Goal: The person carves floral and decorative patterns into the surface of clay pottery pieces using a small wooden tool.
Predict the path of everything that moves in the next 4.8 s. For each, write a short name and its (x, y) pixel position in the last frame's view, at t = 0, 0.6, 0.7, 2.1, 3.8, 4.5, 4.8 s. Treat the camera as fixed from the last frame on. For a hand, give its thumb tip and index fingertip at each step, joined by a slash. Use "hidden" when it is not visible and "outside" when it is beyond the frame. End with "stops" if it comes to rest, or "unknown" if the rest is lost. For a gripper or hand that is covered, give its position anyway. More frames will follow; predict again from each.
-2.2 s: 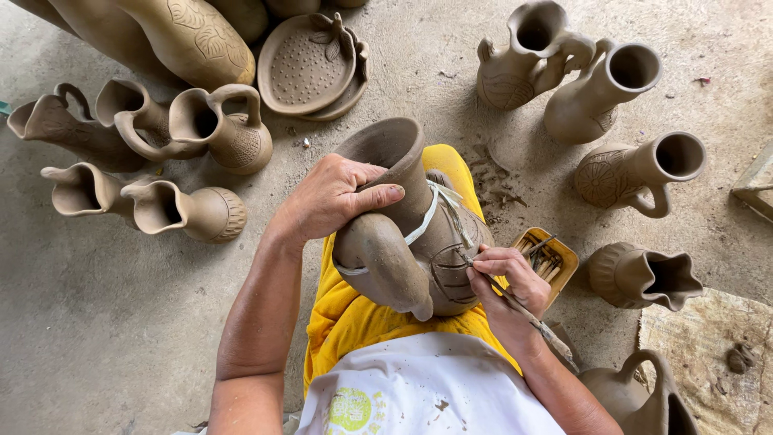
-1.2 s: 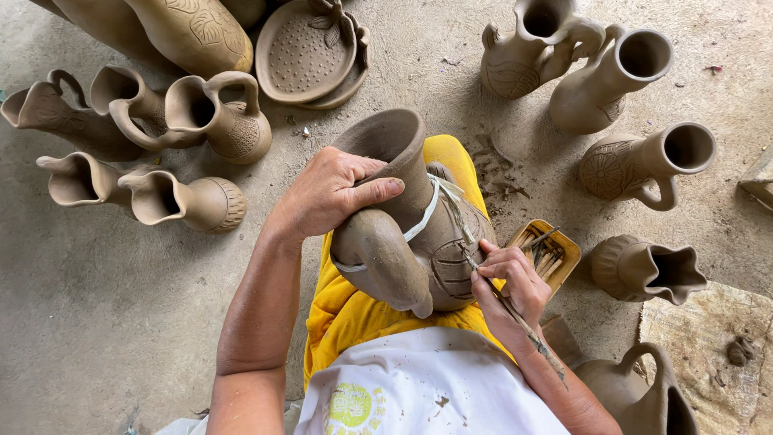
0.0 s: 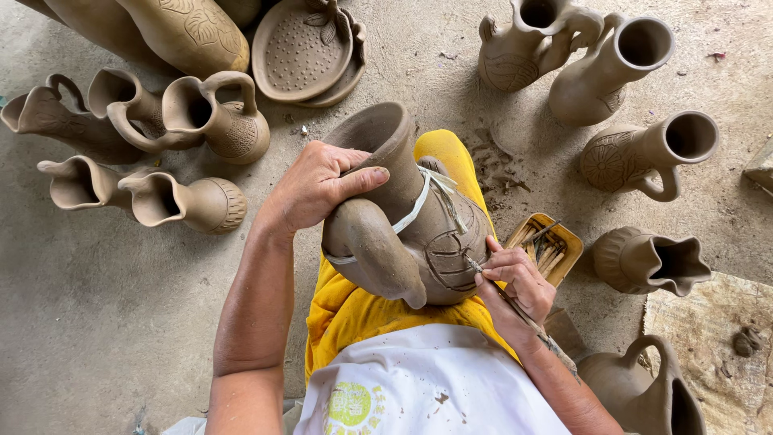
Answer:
swan-shaped clay vase: (408, 215) (405, 214) (404, 213) (399, 209) (397, 210) (373, 238) (388, 237)
thin wooden carving tool: (521, 313) (526, 324) (529, 323) (527, 322) (439, 316) (502, 254) (513, 241)
left hand: (385, 176)/(379, 181) (383, 176)/(377, 182) (380, 176)/(377, 179) (358, 156)/(347, 176) (350, 160)/(349, 174) (278, 222)/(288, 208) (303, 248)/(307, 233)
right hand: (479, 270)/(488, 276) (486, 285)/(497, 292) (487, 283)/(495, 289) (491, 286)/(498, 291) (430, 291)/(419, 285) (484, 203)/(462, 195) (489, 191)/(473, 186)

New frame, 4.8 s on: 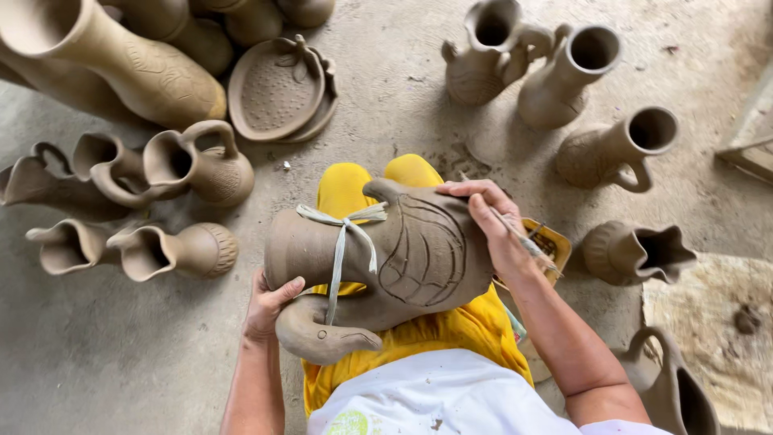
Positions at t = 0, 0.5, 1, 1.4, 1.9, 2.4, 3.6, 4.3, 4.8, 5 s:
swan-shaped clay vase: (380, 256) (350, 256) (352, 255) (391, 239) (397, 235) (398, 239) (389, 258) (387, 257) (380, 261) (380, 259)
thin wooden carving tool: (513, 232) (575, 218) (509, 244) (506, 196) stops
left hand: (301, 280)/(304, 263) (282, 257)/(284, 239) (298, 242)/(265, 211) (412, 275)/(396, 204) (423, 269)/(411, 200) (424, 274)/(412, 205) (430, 310)/(400, 220) (428, 314)/(401, 219) (432, 309)/(403, 219) (433, 310)/(405, 218)
right hand: (471, 195)/(454, 193) (561, 209)/(546, 214) (514, 255)/(512, 246) (497, 232)/(496, 229) (485, 230)/(482, 228) (490, 229)/(491, 224) (512, 264)/(506, 251) (509, 259)/(505, 261) (477, 248)/(480, 256) (495, 264)/(494, 246)

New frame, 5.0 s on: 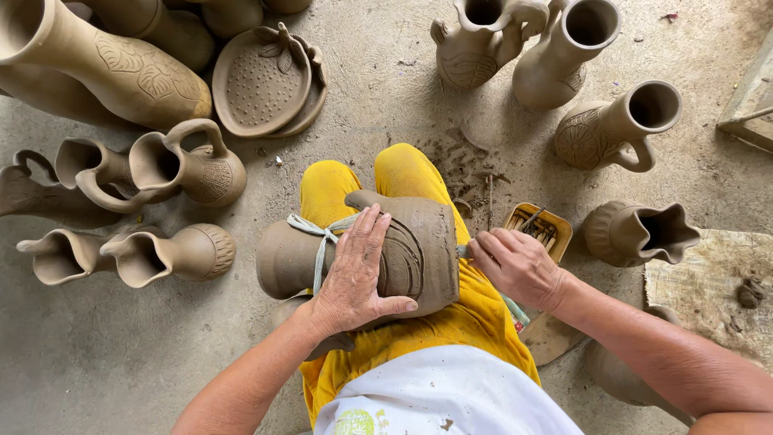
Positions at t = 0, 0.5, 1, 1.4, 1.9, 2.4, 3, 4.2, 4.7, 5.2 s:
flat metal scraper blade: (465, 251) (467, 252) (471, 247) (506, 246) (567, 277) (557, 238) (451, 199) (468, 211) (471, 221) (471, 234)
left hand: (415, 308)/(384, 215) (415, 306)/(382, 214) (413, 307)/(382, 213) (487, 277)/(493, 229) (501, 253)/(483, 257) (473, 199)/(463, 190) (442, 297)/(402, 226) (443, 307)/(407, 219) stops
right hand: (477, 261)/(475, 242) (472, 245)/(472, 245) (484, 245)/(487, 258) (521, 256)/(517, 249) (619, 284)/(619, 272) (585, 246)/(581, 246) (460, 198)/(459, 200) (472, 215)/(476, 215) (475, 229)/(478, 228) (474, 240)/(478, 244)

